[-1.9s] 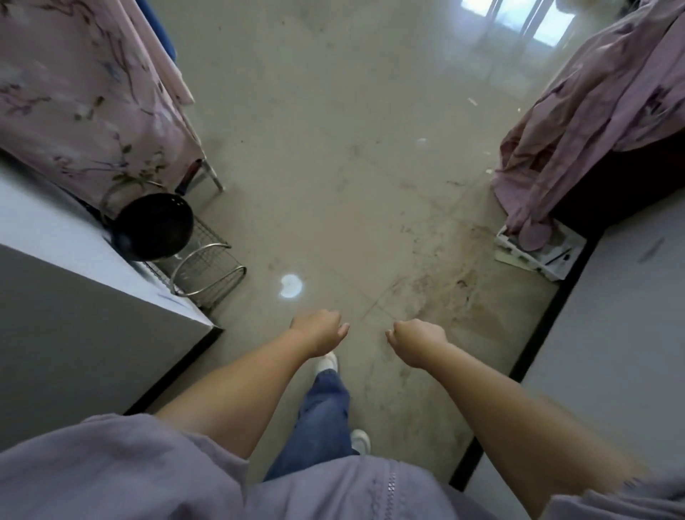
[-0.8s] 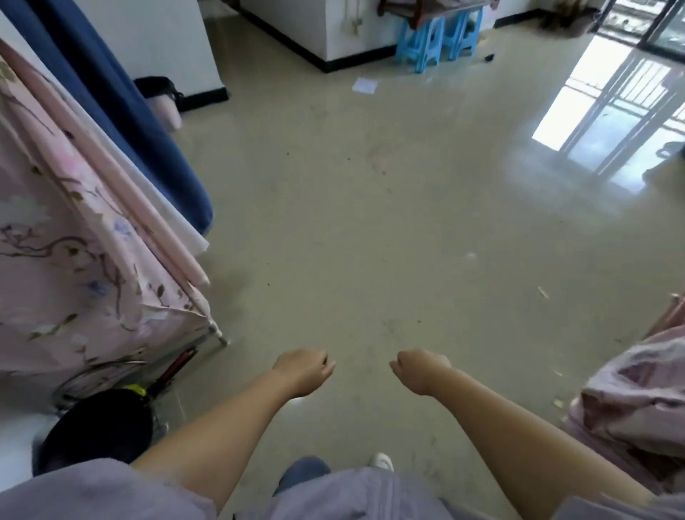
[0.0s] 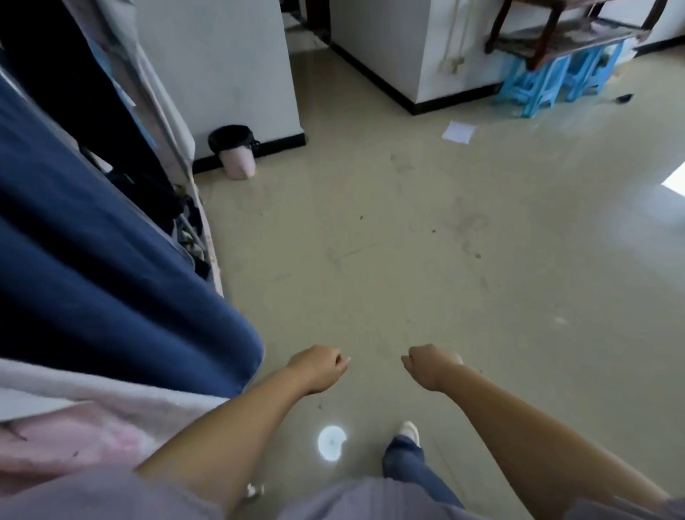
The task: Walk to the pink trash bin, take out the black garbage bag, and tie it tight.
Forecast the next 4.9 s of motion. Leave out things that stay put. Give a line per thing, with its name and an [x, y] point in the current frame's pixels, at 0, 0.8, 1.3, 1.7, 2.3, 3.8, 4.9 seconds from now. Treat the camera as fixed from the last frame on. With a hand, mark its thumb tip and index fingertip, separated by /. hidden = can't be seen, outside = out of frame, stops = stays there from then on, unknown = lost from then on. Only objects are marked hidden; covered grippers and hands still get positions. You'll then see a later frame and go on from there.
black garbage bag: [232, 138] [232, 138] [232, 138] [232, 138] [232, 138] [247, 137] [247, 128]
left hand: [348, 357]/[335, 372] [308, 173]/[302, 187] [281, 116]/[276, 123] [264, 87]/[262, 94] [219, 97]/[217, 95] [231, 144]/[239, 150] [239, 125]/[239, 123]
right hand: [404, 353]/[413, 358] [347, 163]/[353, 171] [319, 113]/[327, 122] [291, 84]/[298, 92] [249, 88]/[257, 96] [264, 131]/[266, 135] [251, 119]/[251, 120]

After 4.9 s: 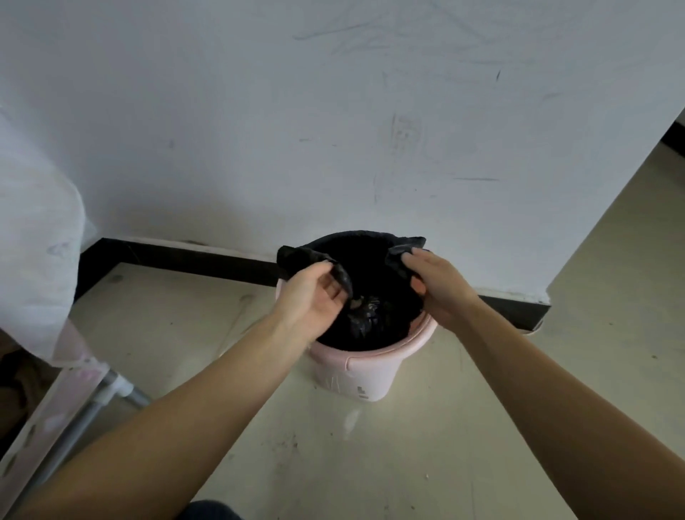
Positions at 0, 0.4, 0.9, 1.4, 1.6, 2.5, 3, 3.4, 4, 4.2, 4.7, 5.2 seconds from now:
black garbage bag: [362, 289] [358, 301] [353, 306] [344, 312] [339, 317] [351, 350] [341, 349] [343, 327] [382, 226] [418, 190] [479, 379] [456, 411]
pink trash bin: [358, 357] [358, 357] [358, 357] [358, 357] [358, 357] [358, 357] [358, 357] [358, 357] [333, 336] [324, 318] [328, 308] [332, 306]
left hand: [335, 265]/[339, 261] [345, 270]/[359, 259] [308, 260]/[313, 260] [370, 317]/[378, 289] [378, 350]/[400, 322] [360, 308]/[372, 316] [341, 310]/[354, 313] [268, 301]/[233, 284] [278, 319]/[273, 312] [276, 312]/[263, 304] [281, 311]/[269, 302] [410, 296]/[398, 264]
right hand: [399, 257]/[395, 263] [366, 289]/[358, 280] [399, 304]/[374, 309] [354, 289]/[351, 302] [383, 302]/[367, 296] [366, 320]/[354, 328] [354, 322]/[333, 307] [368, 283]/[346, 284] [466, 159]/[429, 136] [536, 117]/[509, 76] [467, 294]/[452, 290] [449, 332]/[443, 338]

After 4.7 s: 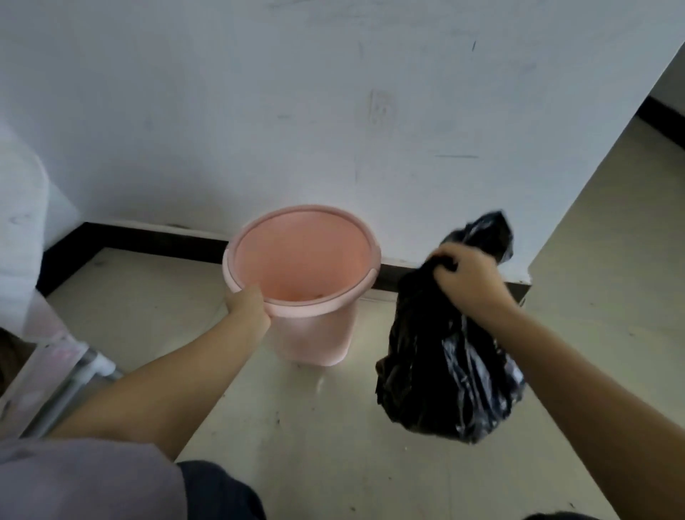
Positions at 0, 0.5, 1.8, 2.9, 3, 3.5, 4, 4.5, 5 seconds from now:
black garbage bag: [447, 348] [426, 380] [404, 334] [398, 365] [398, 365] [399, 378] [395, 390] [393, 369] [398, 372]
left hand: [261, 289]/[249, 282] [380, 268]/[371, 238] [380, 264]/[379, 267] [431, 313]/[417, 254] [414, 306]/[431, 285] [389, 294]/[409, 301] [393, 306]/[379, 310] [371, 267]/[369, 270] [391, 280]/[370, 288]
right hand: [438, 267]/[425, 263] [423, 306]/[417, 312] [476, 214]/[478, 228] [406, 247]/[386, 272] [408, 247]/[397, 285] [416, 300]/[413, 307] [402, 322]/[383, 319] [446, 285]/[442, 306] [446, 275]/[439, 275]

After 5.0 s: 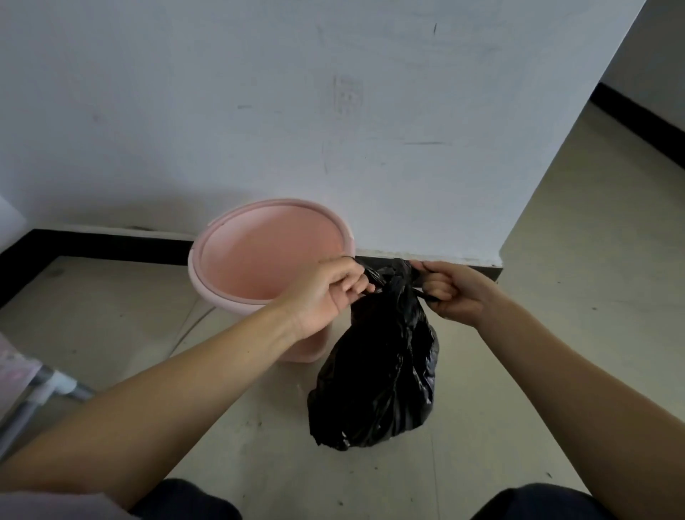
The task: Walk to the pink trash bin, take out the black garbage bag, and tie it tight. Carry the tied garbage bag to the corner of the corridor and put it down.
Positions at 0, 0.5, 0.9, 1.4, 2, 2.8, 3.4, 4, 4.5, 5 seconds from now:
black garbage bag: [377, 365] [382, 387] [374, 395] [373, 406] [382, 399] [597, 173] hidden hidden hidden hidden
left hand: [364, 271]/[343, 281] [311, 380]/[278, 377] [286, 373]/[266, 369] [357, 322]/[383, 303] [382, 326]/[366, 337] [555, 81]/[506, 127] unknown
right hand: [420, 263]/[413, 264] [497, 332]/[485, 328] [480, 318]/[468, 317] [359, 343]/[369, 356] [398, 329]/[408, 345] [607, 91]/[620, 137] unknown

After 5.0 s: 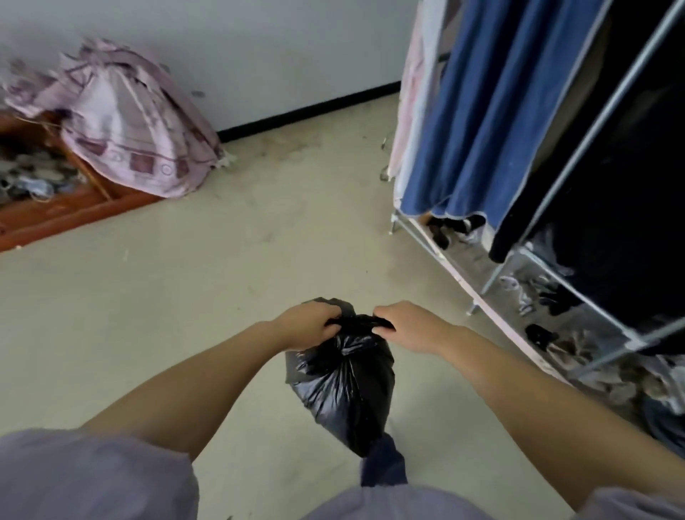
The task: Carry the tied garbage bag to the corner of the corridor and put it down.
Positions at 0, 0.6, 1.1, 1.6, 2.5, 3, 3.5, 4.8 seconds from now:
black garbage bag: [345, 375] [317, 227] [291, 153] [306, 103] [336, 52] [369, 34] [385, 17] [399, 65]
left hand: [338, 322]/[333, 322] [301, 190]/[296, 195] [283, 116]/[278, 122] [298, 66]/[299, 71] [337, 26]/[335, 30] [366, 12]/[364, 16] outside/[385, 3] [387, 17]/[383, 23]
right hand: [374, 327]/[387, 329] [322, 185]/[331, 186] [297, 112]/[307, 118] [309, 65]/[317, 71] [345, 26]/[349, 29] [375, 10]/[377, 15] outside [400, 50]/[400, 53]

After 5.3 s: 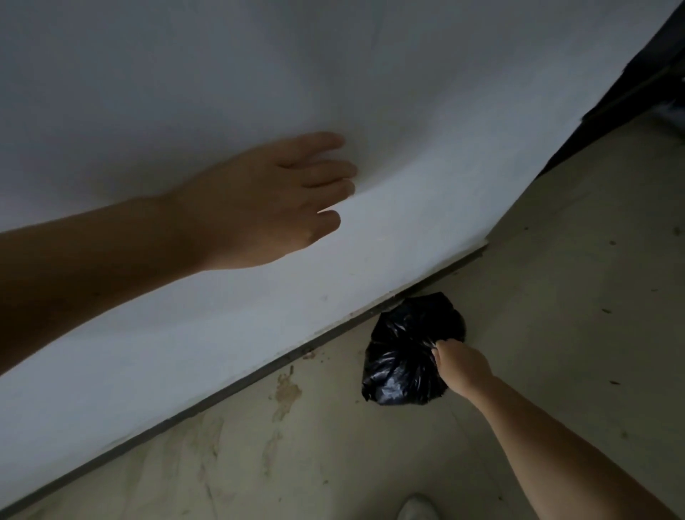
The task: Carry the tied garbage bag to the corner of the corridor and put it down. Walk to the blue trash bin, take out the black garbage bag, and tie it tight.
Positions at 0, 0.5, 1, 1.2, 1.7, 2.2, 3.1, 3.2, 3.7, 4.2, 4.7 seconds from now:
left hand: [313, 197]/[292, 210] [285, 256]/[314, 239] unknown
right hand: [435, 343]/[439, 349] [418, 269]/[435, 271] unknown

